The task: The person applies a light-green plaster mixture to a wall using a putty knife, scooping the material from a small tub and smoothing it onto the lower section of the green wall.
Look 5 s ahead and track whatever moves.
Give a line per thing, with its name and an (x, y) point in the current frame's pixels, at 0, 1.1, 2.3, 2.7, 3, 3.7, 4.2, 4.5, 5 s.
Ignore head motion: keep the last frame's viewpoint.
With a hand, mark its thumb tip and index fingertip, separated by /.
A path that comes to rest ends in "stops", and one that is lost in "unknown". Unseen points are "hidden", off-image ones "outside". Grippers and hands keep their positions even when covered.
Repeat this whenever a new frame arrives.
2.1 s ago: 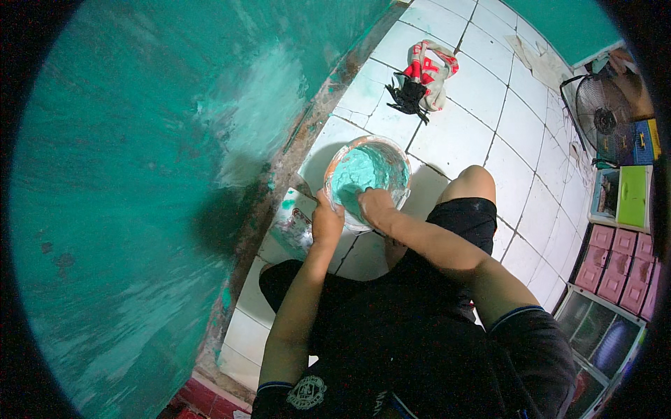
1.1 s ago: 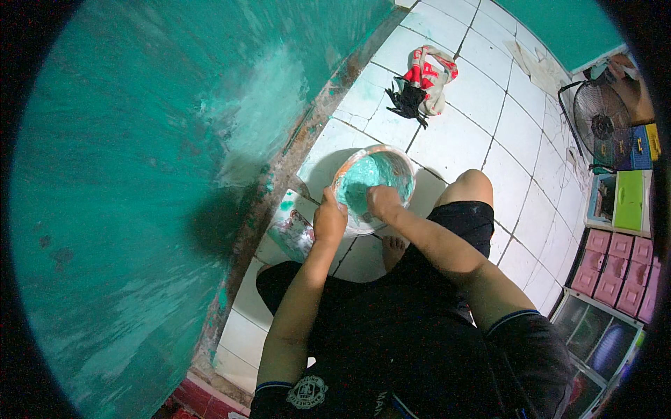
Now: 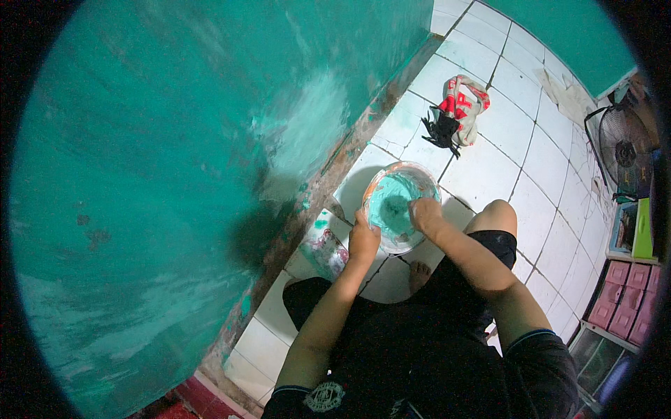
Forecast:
wide plaster-stained scraper: (325, 251) (325, 251) (302, 250) (306, 243) (297, 245) (285, 206) (297, 172) (299, 172) (270, 186)
small dark-handled putty knife: (407, 206) (381, 207) (417, 213) stops
left hand: (375, 226)/(362, 213) (299, 246)/(299, 247) (291, 331)/(292, 331) (285, 267)/(283, 264) (298, 261)/(308, 262) (276, 259)/(281, 259) (266, 321)/(269, 320) (279, 319)/(280, 317) (274, 322)/(275, 322)
right hand: (413, 208)/(415, 210) (383, 212)/(384, 210) (336, 253)/(349, 240) (348, 246)/(359, 236) (341, 246)/(352, 238) (331, 221)/(338, 217) (331, 171)/(339, 168) (324, 166)/(327, 164) (279, 187)/(282, 181)

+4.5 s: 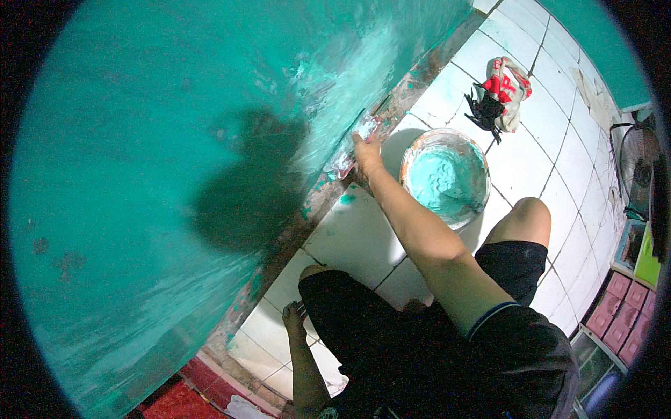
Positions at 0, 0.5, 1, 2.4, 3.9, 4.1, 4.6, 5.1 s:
wide plaster-stained scraper: (351, 146) (312, 170) (332, 153) (363, 150) (379, 117) (398, 78) (368, 109) (293, 140)
left hand: (294, 304)/(294, 301) (287, 308)/(288, 306) (292, 316)/(294, 315) (295, 308)/(297, 307) (289, 322)/(292, 321) (291, 317)/(290, 317) (290, 317)/(293, 315) (295, 322)/(295, 322)
right hand: (356, 136)/(359, 133) (315, 162)/(318, 153) (330, 151)/(337, 149) (374, 138)/(374, 131) (379, 130)/(381, 122) (393, 82)/(395, 79) (367, 141)/(371, 110) (297, 178)/(291, 150)

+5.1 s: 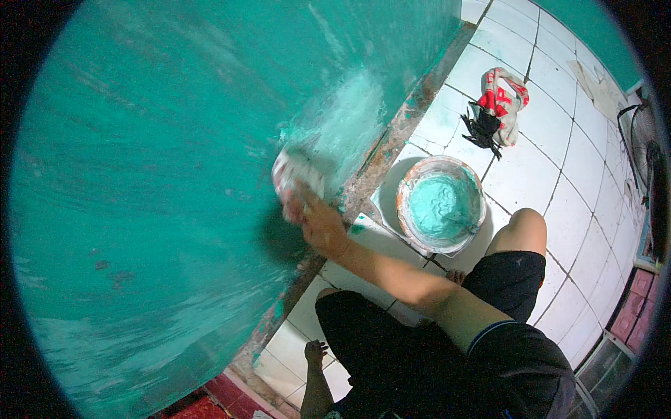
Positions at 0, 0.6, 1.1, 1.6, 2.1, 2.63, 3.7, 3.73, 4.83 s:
wide plaster-stained scraper: (297, 182) (331, 149) (377, 151) (344, 187) (390, 126) (377, 172) (328, 156) (319, 172) (368, 170)
right hand: (303, 214)/(295, 191) (338, 180)/(331, 156) (376, 167)/(384, 148) (342, 197)/(353, 185) (388, 127)/(394, 129) (375, 180)/(382, 176) (335, 191)/(328, 166) (328, 202)/(320, 178) (359, 189)/(364, 185)

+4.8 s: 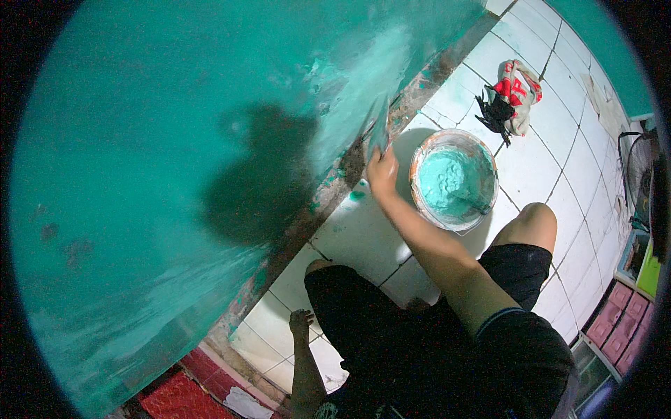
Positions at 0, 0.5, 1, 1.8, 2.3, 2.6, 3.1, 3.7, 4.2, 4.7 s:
wide plaster-stained scraper: (377, 133) (330, 195) (306, 151) (346, 167) (319, 132) (393, 54) (373, 119) (347, 133) (338, 116) (408, 106)
left hand: (299, 314)/(300, 312) (299, 314)/(301, 313) (295, 304)/(297, 303) (295, 317)/(296, 315) (288, 327)/(286, 324) (291, 313)/(292, 311) (294, 315)/(293, 313) (300, 312)/(301, 311) (308, 324)/(308, 323) (310, 316)/(311, 313)
right hand: (366, 153)/(370, 149) (333, 198)/(334, 193) (295, 178)/(306, 156) (349, 165)/(349, 163) (361, 102)/(349, 100) (425, 48)/(411, 48) (388, 91)/(384, 87) (357, 155)/(363, 132) (337, 150)/(339, 121) (399, 125)/(403, 120)

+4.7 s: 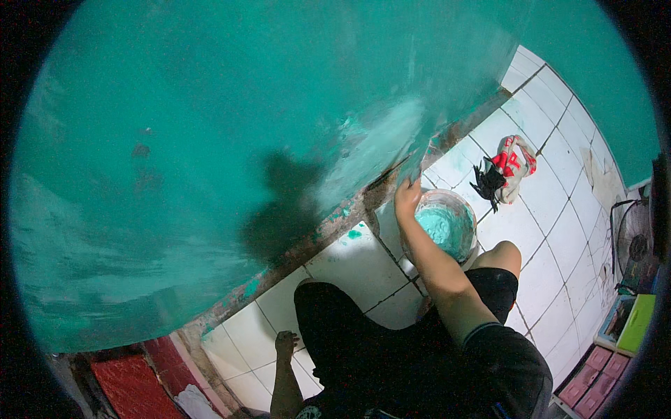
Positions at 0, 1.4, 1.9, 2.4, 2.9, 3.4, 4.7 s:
wide plaster-stained scraper: (413, 167) (341, 215) (412, 154) (353, 199) (374, 198) (411, 124) (353, 220)
left hand: (290, 332)/(291, 331) (287, 338)/(287, 337) (286, 341)/(287, 340) (286, 335)/(286, 334) (279, 335)/(281, 334) (271, 333)/(272, 332) (337, 266)/(348, 256)
right hand: (403, 180)/(408, 177) (346, 220)/(355, 216) (411, 161)/(418, 160) (354, 200)/(363, 198) (360, 206)/(364, 208) (399, 139)/(404, 130) (373, 231)/(369, 224)

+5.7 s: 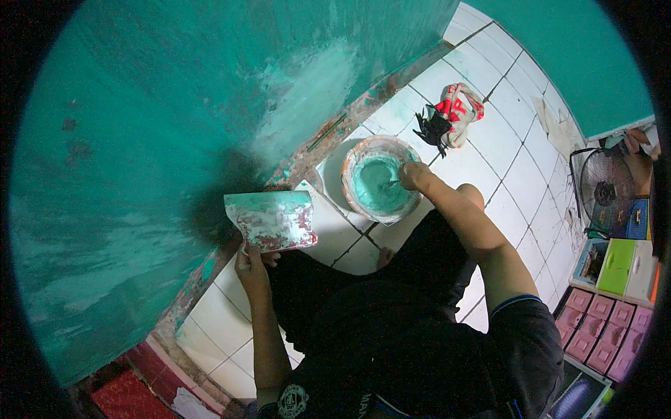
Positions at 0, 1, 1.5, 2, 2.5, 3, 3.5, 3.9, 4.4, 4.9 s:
wide plaster-stained scraper: (272, 219) (300, 206) (303, 202) (304, 198) (296, 197) (322, 178) (323, 179) (312, 167) (363, 176) (371, 172)
small dark-handled putty knife: (393, 183) (377, 175) (385, 181) (385, 183) (375, 189) (392, 194) (376, 203) (394, 198) (402, 184) (388, 192)
left hand: (252, 242)/(259, 239) (283, 223)/(283, 221) (287, 214)/(287, 215) (289, 211)/(289, 212) (284, 213)/(283, 210) (324, 200)/(318, 191) (332, 195)/(335, 192) (306, 193)/(309, 190) (351, 180)/(349, 178) (374, 186)/(368, 182)
right hand: (404, 179)/(405, 179) (381, 183)/(382, 179) (390, 183)/(391, 181) (393, 187)/(393, 186) (384, 192)/(383, 189) (396, 198)/(398, 194) (388, 209)/(390, 206) (402, 198)/(404, 205) (406, 189)/(408, 185) (390, 200)/(392, 198)

